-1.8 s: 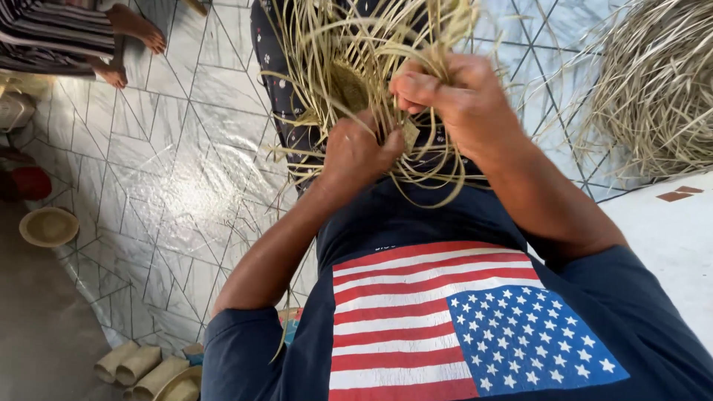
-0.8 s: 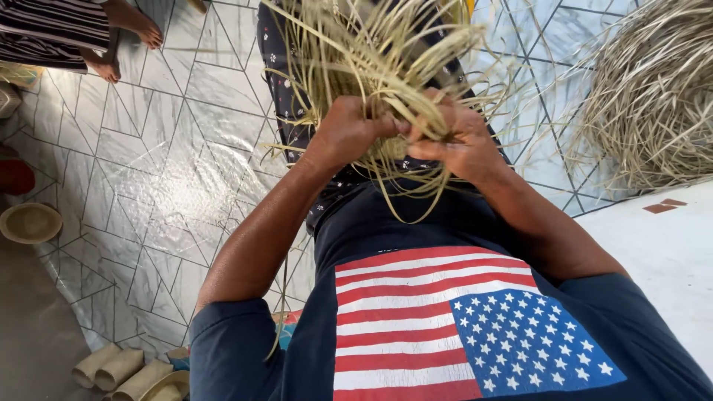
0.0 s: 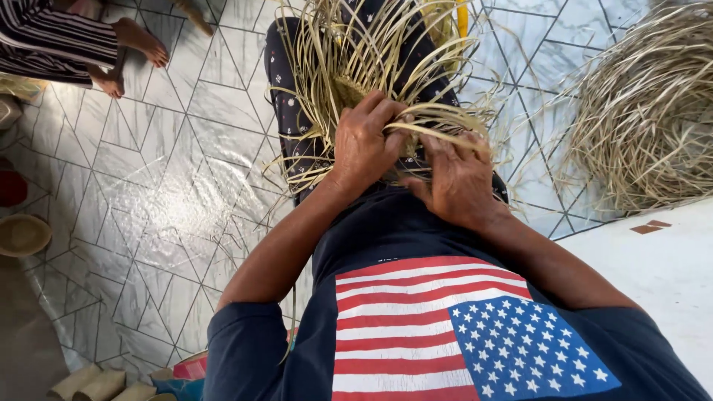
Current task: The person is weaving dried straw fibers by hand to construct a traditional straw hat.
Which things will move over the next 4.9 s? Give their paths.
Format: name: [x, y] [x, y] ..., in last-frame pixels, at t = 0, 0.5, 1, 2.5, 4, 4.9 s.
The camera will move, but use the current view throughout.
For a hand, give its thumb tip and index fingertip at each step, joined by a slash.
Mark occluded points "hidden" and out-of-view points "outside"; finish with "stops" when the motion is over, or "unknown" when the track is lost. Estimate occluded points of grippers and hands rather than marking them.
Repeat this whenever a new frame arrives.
partly woven straw hat: [373, 102] [372, 125] [380, 114] [381, 111] [383, 111] [375, 113]
left hand: [406, 123]/[404, 112] outside/[238, 1] [372, 141]/[368, 134] [390, 141]/[373, 144] [391, 159]/[384, 148] [380, 166]/[383, 141]
right hand: [401, 175]/[423, 131] [404, 182]/[416, 176] [448, 137]/[434, 127] [411, 139]/[411, 148] [426, 142]/[423, 125] [405, 149]/[406, 131]

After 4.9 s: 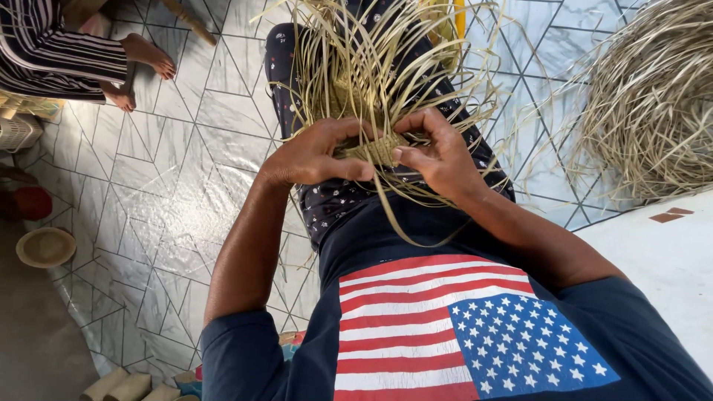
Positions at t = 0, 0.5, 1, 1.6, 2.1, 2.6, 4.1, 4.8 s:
partly woven straw hat: [365, 114] [356, 108] [362, 111] [368, 112] [362, 119] [365, 115] [365, 117] [369, 129]
left hand: [372, 167]/[375, 142] [389, 150]/[384, 143] [388, 129]/[388, 134] [391, 129]/[388, 134] [388, 150]/[382, 146] [403, 144]/[394, 141] [372, 166]/[364, 144] [364, 166]/[367, 164]
right hand: [397, 148]/[398, 130] [388, 159]/[397, 139] [415, 157]/[417, 140] [416, 152]/[407, 147] [611, 159]/[607, 153] [547, 225]/[533, 242] [387, 168]/[389, 133] [407, 173]/[414, 174]

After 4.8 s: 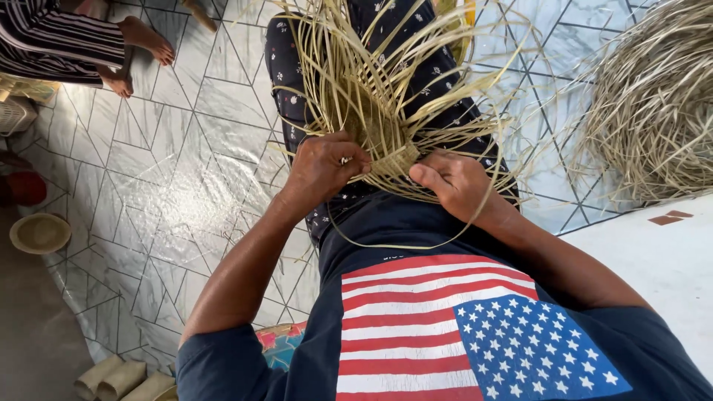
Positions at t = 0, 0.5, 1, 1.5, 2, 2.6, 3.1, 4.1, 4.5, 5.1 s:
partly woven straw hat: [373, 125] [375, 115] [376, 98] [368, 99] [360, 97] [354, 89] [354, 95] [364, 86] [362, 84] [360, 91]
left hand: [367, 162]/[369, 160] [366, 155]/[368, 153] [376, 141]/[377, 134] [371, 136]/[376, 130] [377, 134]/[379, 126] [369, 136]/[371, 133] [377, 139]/[379, 134] [376, 120]/[379, 123] [380, 122]/[381, 124] [389, 131]/[382, 137]
right hand: [412, 171]/[418, 172] [413, 154]/[414, 158] [434, 105]/[434, 108] [442, 131]/[446, 112] [395, 121]/[410, 126] [372, 115]/[378, 113] [389, 121]/[382, 129] [400, 154]/[393, 150] [404, 139]/[401, 141] [391, 105]/[389, 110]

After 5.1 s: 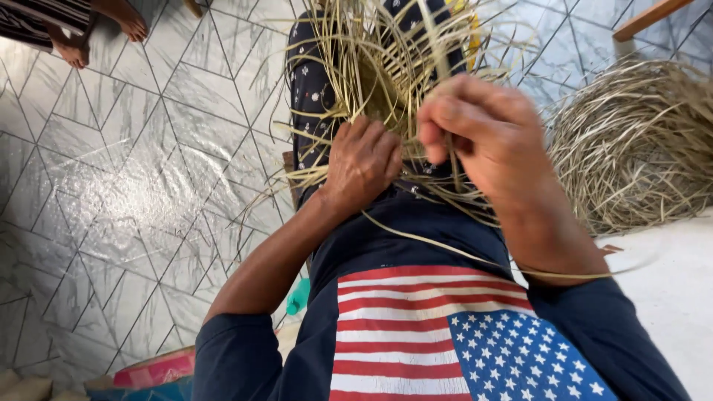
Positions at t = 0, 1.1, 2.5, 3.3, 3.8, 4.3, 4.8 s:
left hand: [403, 137]/[394, 142] [401, 138]/[393, 139] [410, 141]/[401, 145] [410, 143]/[396, 145] [404, 142]/[400, 142] [417, 149]/[399, 155] [410, 138]/[402, 138]
right hand: [434, 105]/[426, 111] [408, 169]/[408, 161] [474, 125]/[468, 115] [414, 174]/[422, 167] [420, 163]/[427, 190] [432, 116]/[426, 132] [426, 132]/[423, 132]

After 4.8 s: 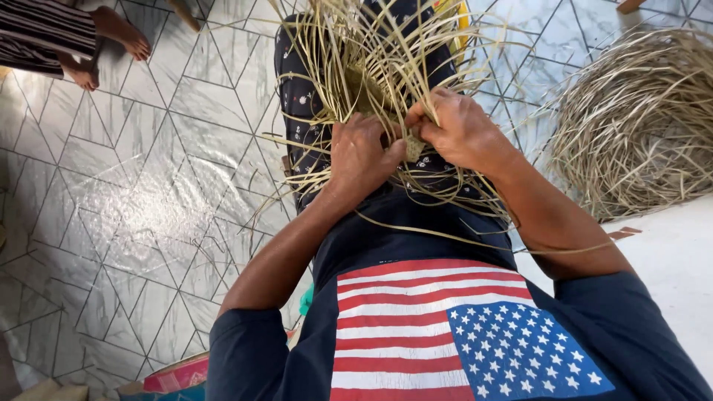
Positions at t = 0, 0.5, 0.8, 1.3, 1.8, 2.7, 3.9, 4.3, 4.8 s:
partly woven straw hat: [377, 98] [375, 98] [372, 108] [377, 105] [379, 107] [376, 119] [380, 106] [379, 117] [383, 119]
left hand: [402, 136]/[394, 136] [402, 137]/[398, 136] [394, 142]/[386, 149] [396, 142]/[395, 146] [400, 141]/[395, 143] [402, 154]/[392, 159] [408, 142]/[396, 158] [405, 150]/[391, 164] [406, 155]/[389, 162]
right hand: [415, 129]/[413, 129] [408, 126]/[420, 137] [405, 182]/[416, 178] [413, 138]/[427, 145] [410, 147]/[421, 161] [435, 84]/[431, 81] [415, 183]/[424, 185] [421, 155]/[432, 162] [412, 149]/[425, 151]

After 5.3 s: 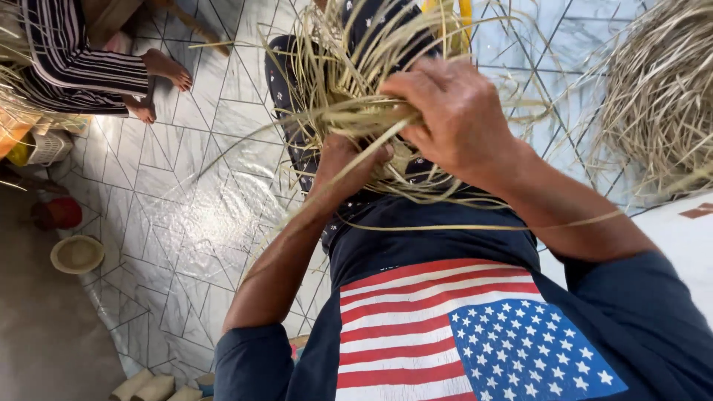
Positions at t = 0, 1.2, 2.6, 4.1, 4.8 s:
partly woven straw hat: [368, 117] [367, 109] [357, 124] [345, 116] [337, 123]
left hand: [387, 147]/[389, 129] [401, 130]/[390, 134] [276, 32]/[289, 53] unknown
right hand: [384, 105]/[392, 99] [397, 221]/[406, 183] [421, 176]/[424, 171] [386, 165]/[392, 165] [372, 175]/[376, 174]

